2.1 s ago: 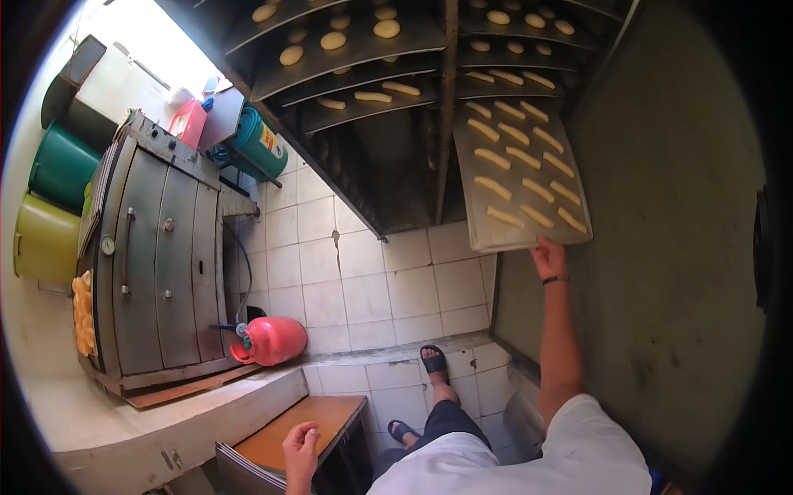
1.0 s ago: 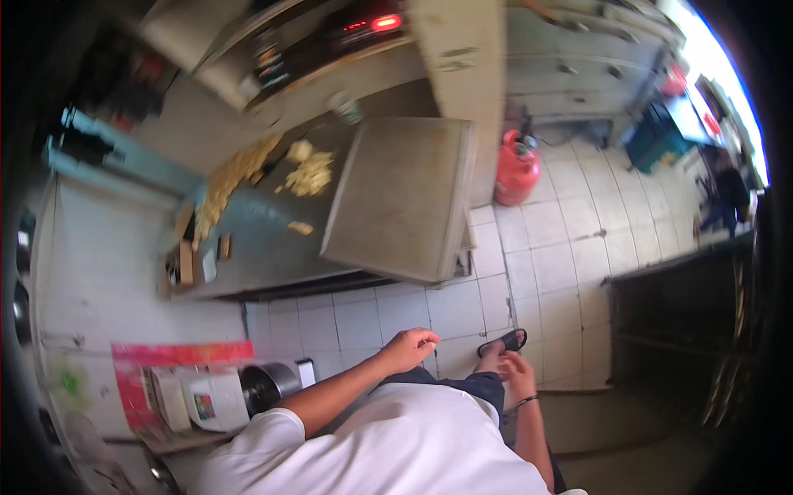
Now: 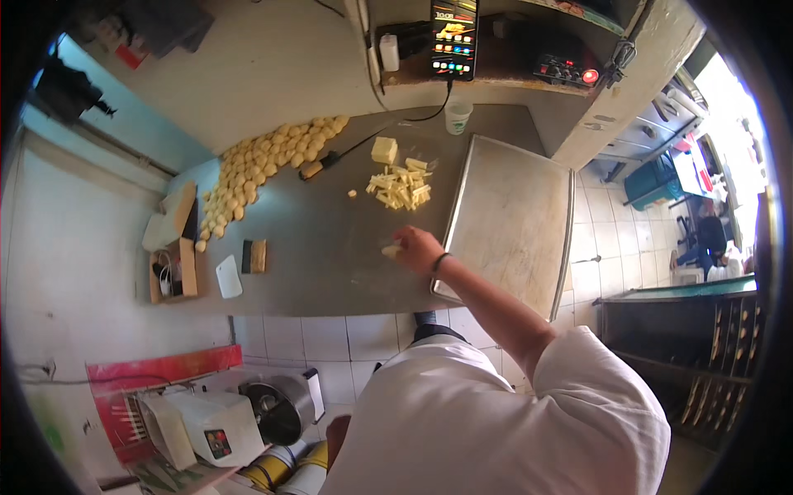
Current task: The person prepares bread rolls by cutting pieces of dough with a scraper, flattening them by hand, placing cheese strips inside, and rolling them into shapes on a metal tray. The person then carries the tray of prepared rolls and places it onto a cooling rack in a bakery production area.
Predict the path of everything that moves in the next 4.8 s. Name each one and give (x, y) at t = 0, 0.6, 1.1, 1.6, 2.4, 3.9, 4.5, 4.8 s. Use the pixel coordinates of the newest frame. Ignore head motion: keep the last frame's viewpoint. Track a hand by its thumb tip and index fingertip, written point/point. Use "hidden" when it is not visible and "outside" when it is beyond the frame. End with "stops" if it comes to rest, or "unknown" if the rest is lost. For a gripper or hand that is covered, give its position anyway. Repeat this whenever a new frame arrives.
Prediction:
shaped dough roll: (394, 250) (506, 159) stops
piece of dough: hidden hidden (259, 192) (266, 172) (330, 249) stops
piece of dough: hidden hidden hidden (277, 211) (388, 241) (396, 251) stops
left hand: (353, 410)/(354, 412) (297, 333)/(299, 334) (273, 242)/(272, 234) (267, 172)/(261, 165) (342, 260)/(338, 245) (340, 223)/(343, 214) (389, 206)/(390, 200) (416, 193)/(417, 189)
right hand: (406, 243)/(406, 232) (514, 173)/(519, 158) (334, 200)/(327, 186) (296, 210)/(289, 207) (375, 261)/(377, 244) (407, 186)/(408, 180) (417, 179)/(416, 181) (428, 195)/(425, 198)

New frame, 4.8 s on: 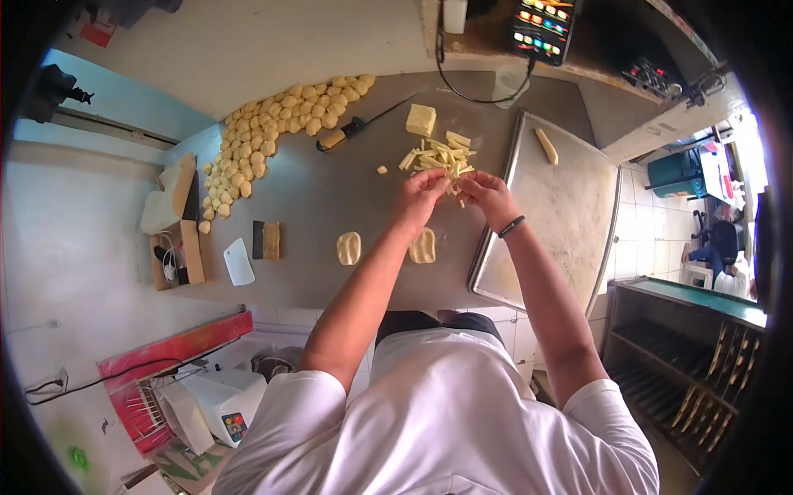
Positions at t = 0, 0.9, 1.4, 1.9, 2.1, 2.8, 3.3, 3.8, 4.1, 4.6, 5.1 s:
piece of dough: (349, 247) (349, 247) (350, 249) (345, 255) hidden hidden hidden (353, 279) (345, 279) (586, 160) (573, 155)
piece of dough: (423, 245) (423, 245) (423, 244) (425, 249) hidden hidden hidden (418, 284) (425, 279) (602, 159) (598, 175)
cheese strip: (452, 181) (415, 280) hidden hidden hidden hidden hidden hidden hidden hidden hidden
left hand: (447, 179)/(446, 173) (413, 290)/(414, 282) (352, 235)/(355, 230) (350, 265)/(353, 255) (365, 218)/(363, 206) (385, 226)/(381, 217) (378, 250)/(358, 220) (360, 292)/(351, 263) (344, 282)/(346, 268) (576, 164)/(591, 157) (439, 224)/(445, 210)
right hand: (459, 182)/(455, 184) (422, 283)/(422, 287) (426, 233)/(423, 226) (437, 265)/(428, 251) (408, 217)/(405, 202) (407, 230)/(413, 223) (402, 250)/(413, 215) (417, 296)/(427, 265) (439, 286)/(432, 276) (604, 176)/(604, 167) (527, 259)/(523, 245)

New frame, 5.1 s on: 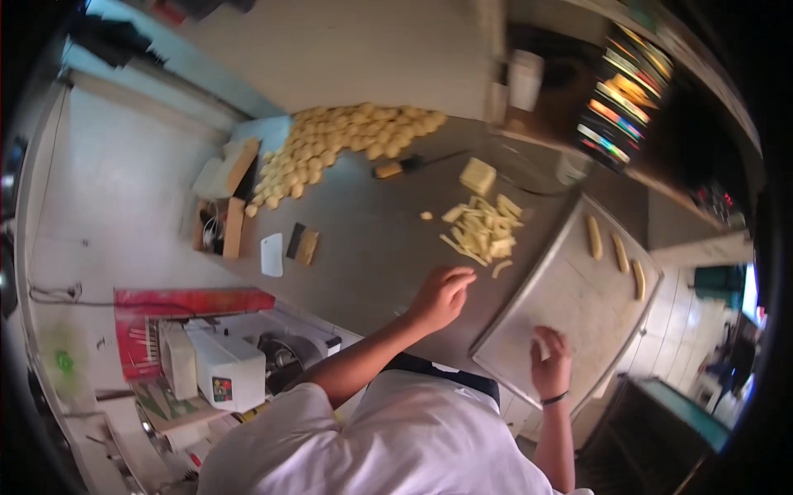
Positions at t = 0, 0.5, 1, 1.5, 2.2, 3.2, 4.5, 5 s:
piece of dough: hidden hidden (327, 207) (374, 241) (448, 295) stops
left hand: (466, 287)/(476, 276) (342, 261)/(342, 248) (312, 225)/(308, 210) (355, 205)/(353, 199) (403, 307)/(398, 276) (426, 252)/(432, 247) (394, 249)/(393, 249) (394, 273)/(399, 266)
right hand: (538, 344)/(539, 330) (383, 209)/(375, 189) (345, 208)/(341, 203) (471, 307)/(464, 299) (429, 330)/(442, 296) (490, 242)/(489, 244) (463, 284)/(459, 280) (459, 292)/(454, 287)

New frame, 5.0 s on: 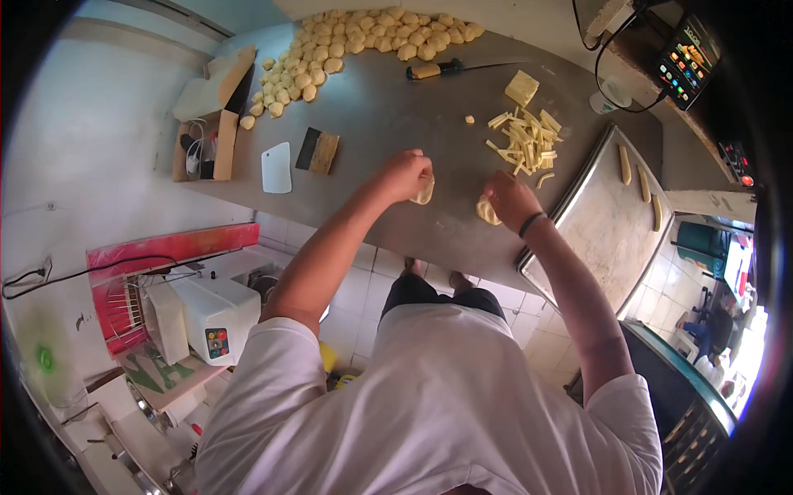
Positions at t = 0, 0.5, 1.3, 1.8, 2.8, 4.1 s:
piece of dough: (423, 188) hidden hidden hidden (391, 218) (637, 212)
piece of dough: (488, 209) hidden hidden hidden (471, 245) (649, 238)
left hand: (423, 180)/(429, 173) (454, 161)/(456, 149) (465, 179)/(464, 167) (442, 222)/(443, 192) (390, 220)/(394, 209) (411, 188)/(418, 177)
right hand: (493, 203)/(487, 198) (482, 175)/(482, 163) (472, 185)/(477, 185) (465, 228)/(478, 203) (479, 251)/(479, 239) (523, 187)/(520, 171)

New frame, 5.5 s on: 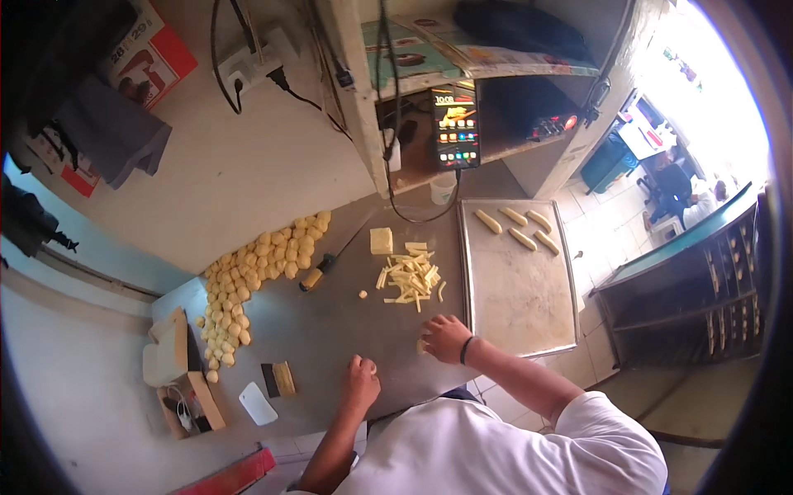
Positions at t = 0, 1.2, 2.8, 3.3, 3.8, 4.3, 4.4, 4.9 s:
left hand: (368, 371)/(370, 364) (376, 366)/(369, 360) (399, 388)/(369, 367) (407, 395)/(378, 378) (370, 382)/(362, 368) (388, 285)/(381, 282) (388, 281)/(382, 280) (373, 281)/(376, 277)
right hand: (430, 339)/(425, 334) (431, 352)/(419, 341) (430, 393)/(416, 359) (433, 399)/(421, 364) (419, 350)/(415, 343) (405, 274)/(405, 271) (405, 277)/(405, 272) (384, 277)/(383, 280)

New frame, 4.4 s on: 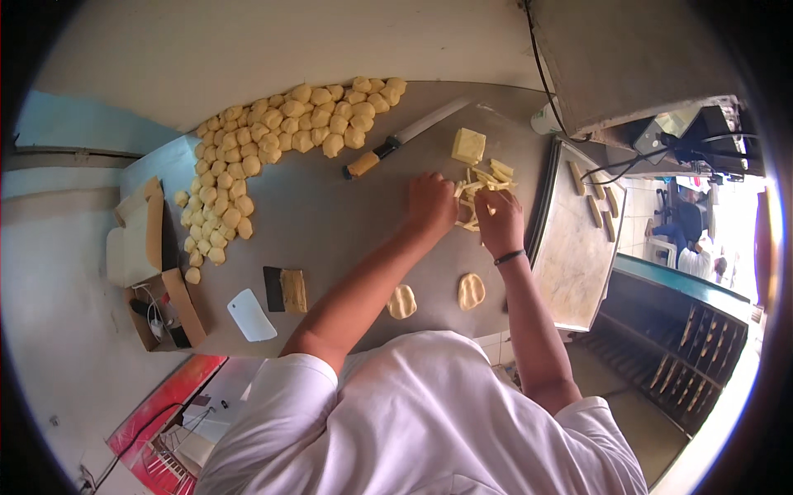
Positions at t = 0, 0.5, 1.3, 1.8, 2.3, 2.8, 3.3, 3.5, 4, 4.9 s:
piece of dough: (401, 301) (401, 301) (401, 301) (401, 301) (397, 293) hidden hidden hidden hidden (453, 292)
piece of dough: (471, 291) (471, 291) (471, 291) (471, 291) (459, 286) hidden hidden hidden hidden (526, 293)
thick cheese strip: hidden (455, 185) (441, 174) stops
left hand: (455, 195)/(447, 191) (447, 193)/(447, 188) (456, 236)/(467, 226) (395, 284)/(396, 280) (393, 287)/(395, 278) (409, 273)/(411, 258) (426, 273)/(429, 260) (426, 281)/(426, 268) (417, 314)/(400, 284) (444, 287)/(445, 281)
right hand: (481, 201)/(481, 195) (460, 192)/(452, 192) (467, 235)/(460, 234) (471, 279)/(465, 274) (459, 277)/(447, 270) (446, 273)/(442, 263) (438, 267)/(442, 261) (445, 275)/(448, 270) (443, 312)/(454, 277) (531, 300)/(525, 293)

